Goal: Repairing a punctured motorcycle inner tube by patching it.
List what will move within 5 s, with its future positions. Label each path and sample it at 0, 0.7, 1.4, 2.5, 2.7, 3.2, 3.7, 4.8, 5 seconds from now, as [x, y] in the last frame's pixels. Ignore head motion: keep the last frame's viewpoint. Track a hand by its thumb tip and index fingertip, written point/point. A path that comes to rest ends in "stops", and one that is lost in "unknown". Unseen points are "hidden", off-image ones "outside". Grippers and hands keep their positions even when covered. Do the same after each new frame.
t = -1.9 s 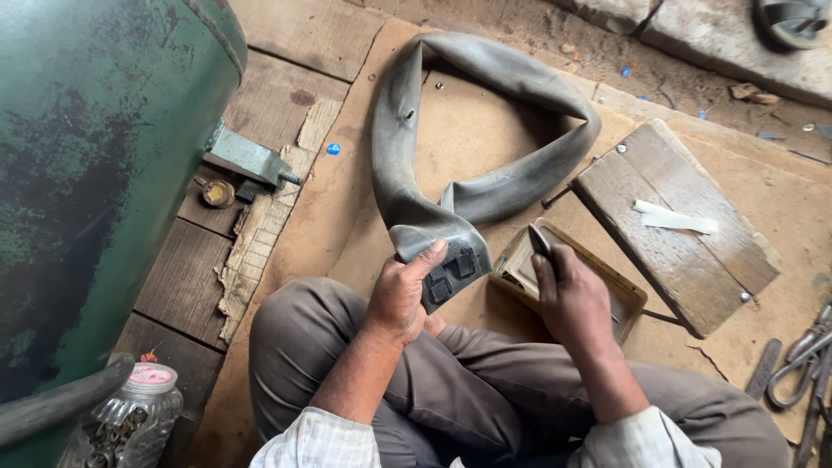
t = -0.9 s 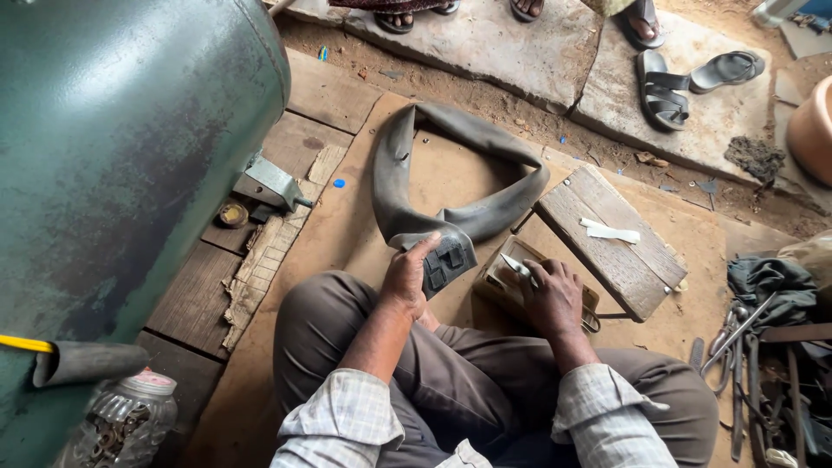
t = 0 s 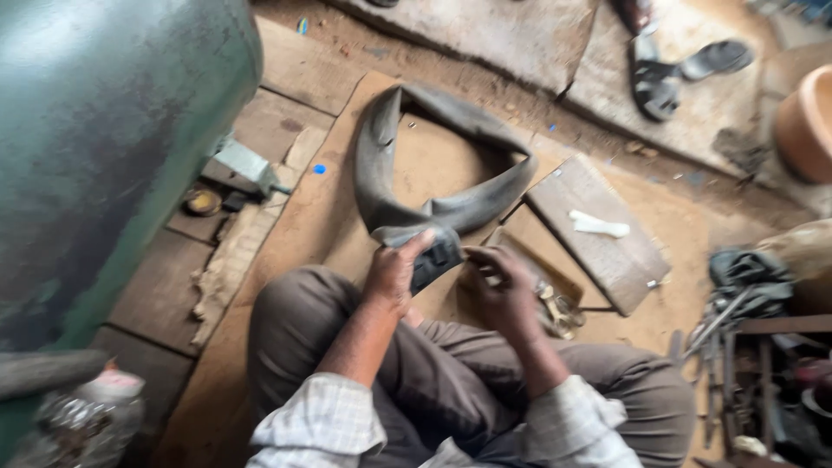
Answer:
right hand: [465, 267]/[465, 251] [452, 270]/[454, 260] [456, 255]/[465, 239] [451, 251]/[464, 234] [449, 251]/[462, 235] [446, 250]/[459, 234] [467, 260]/[472, 253] [441, 252]/[455, 254] [434, 254]/[456, 255]

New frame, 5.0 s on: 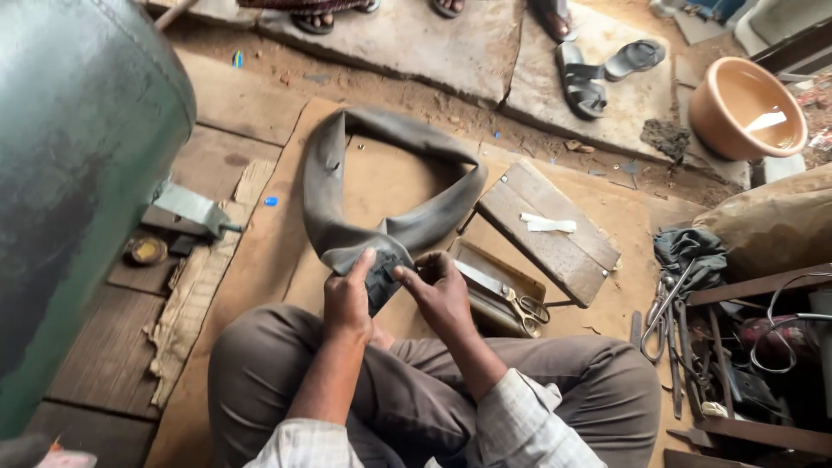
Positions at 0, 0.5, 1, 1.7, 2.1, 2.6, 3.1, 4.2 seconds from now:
large brass-handled scissors: [507, 294] [493, 282] [497, 286] [462, 286] [440, 290] [441, 297] [436, 300] [439, 284]
left hand: [370, 252]/[375, 251] [362, 244]/[372, 251] [361, 246]/[375, 243] [362, 247]/[378, 245] [361, 248]/[379, 248] [357, 247]/[375, 246] [350, 246]/[370, 244] [363, 247]/[383, 249]
right hand: [396, 271]/[419, 268] [483, 282]/[486, 266] [474, 287]/[477, 272] [437, 275]/[441, 283] [414, 276]/[426, 290] [417, 280]/[421, 302] [414, 288]/[417, 311] [412, 270]/[427, 277]

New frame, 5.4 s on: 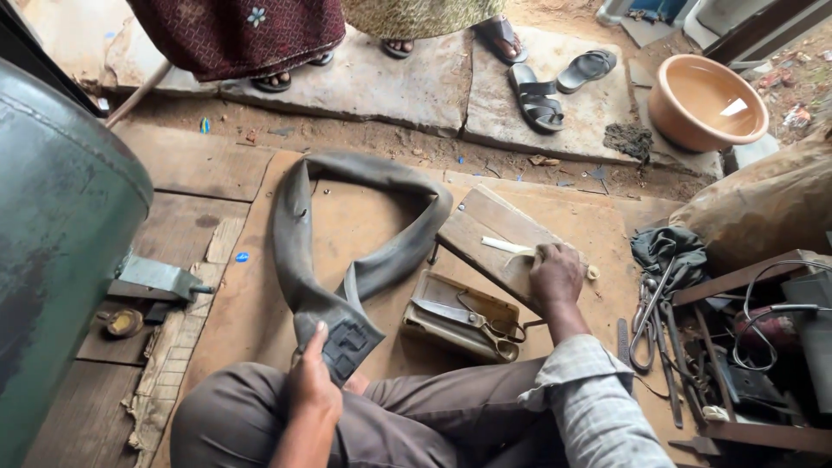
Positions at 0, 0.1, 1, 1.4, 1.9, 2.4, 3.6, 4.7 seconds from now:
grey rubber inner tube: [328, 302] [328, 302] [320, 317] stops
large brass-handled scissors: [471, 320] [471, 320] [471, 320] [471, 320] [471, 320] [471, 320] [499, 345] [452, 356]
white-backed patch rubber strip: [512, 248] [514, 248] [446, 307] [417, 331] [413, 343] [434, 351] [398, 362] [411, 372]
left hand: [315, 327]/[328, 323] [322, 331]/[324, 327] [443, 326]/[444, 331] [418, 327]/[421, 335] [410, 333]/[414, 349] [432, 351]/[438, 334] [396, 332]/[401, 328] [419, 358]/[426, 348]
right hand: [534, 254]/[537, 254] [536, 254]/[538, 255] [448, 314]/[442, 316] [437, 345]/[433, 331] [426, 366]/[432, 352] [446, 345]/[448, 338] [479, 377]/[506, 359] [452, 409]/[483, 376]

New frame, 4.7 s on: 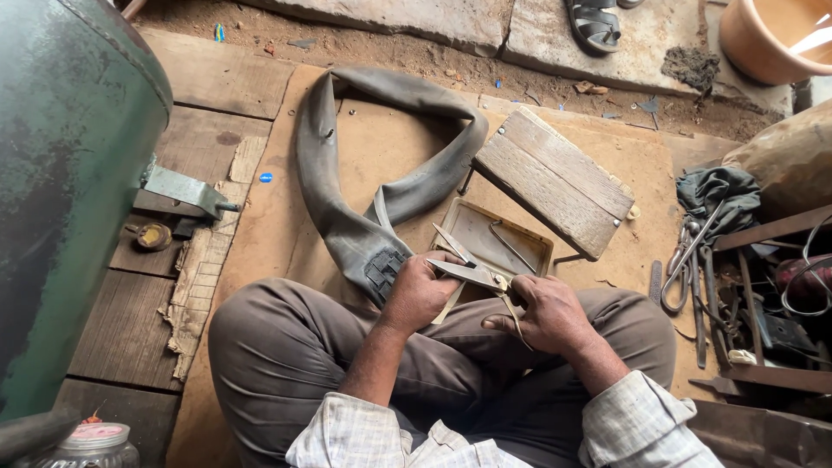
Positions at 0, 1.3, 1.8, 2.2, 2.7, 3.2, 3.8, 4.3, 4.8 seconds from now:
large brass-handled scissors: [491, 278] [581, 200] [577, 197] [578, 204] stops
white-backed patch rubber strip: [452, 289] [486, 244] [542, 146] [521, 147] stops
left hand: [460, 276]/[468, 267] [499, 211]/[492, 210] [547, 146]/[549, 140] [547, 177]/[549, 182] [560, 195]/[552, 191] [483, 294]/[468, 284] [415, 277]/[404, 264] [362, 254]/[353, 251] [359, 245]/[367, 239]
right hand: [487, 328]/[519, 301] [597, 232]/[607, 219] [590, 224]/[597, 212] [591, 214]/[599, 209] [574, 204]/[573, 198] [510, 291]/[500, 286] [460, 291]/[456, 291] [419, 243]/[415, 237] [418, 242]/[414, 236]

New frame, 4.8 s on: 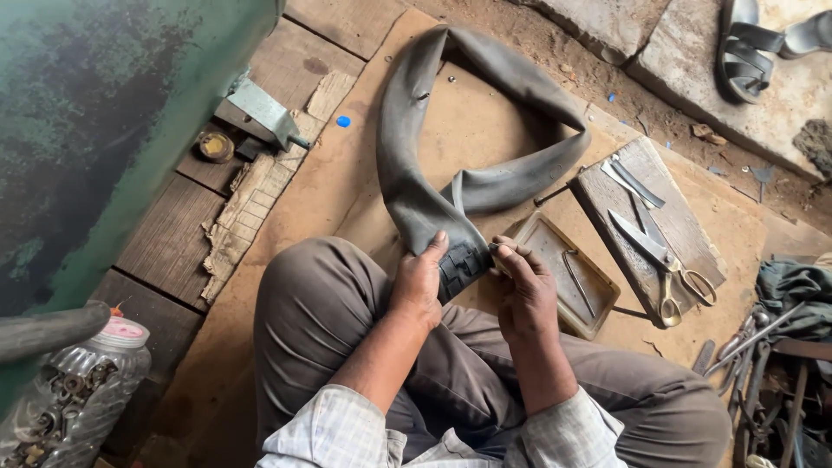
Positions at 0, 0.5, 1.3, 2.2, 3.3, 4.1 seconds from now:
thin metal pick tool: [577, 282] [577, 282] [577, 282] [577, 282] [580, 274] [540, 256]
left hand: [443, 232]/[447, 227] [446, 239]/[458, 237] [467, 247]/[462, 240] [465, 249]/[460, 244] [442, 233]/[444, 224] [439, 233]/[452, 227]
right hand: [507, 250]/[502, 242] [491, 258]/[488, 259] [483, 259]/[480, 260] [490, 262]/[492, 261] [587, 299]/[594, 287] [525, 255]/[529, 248]

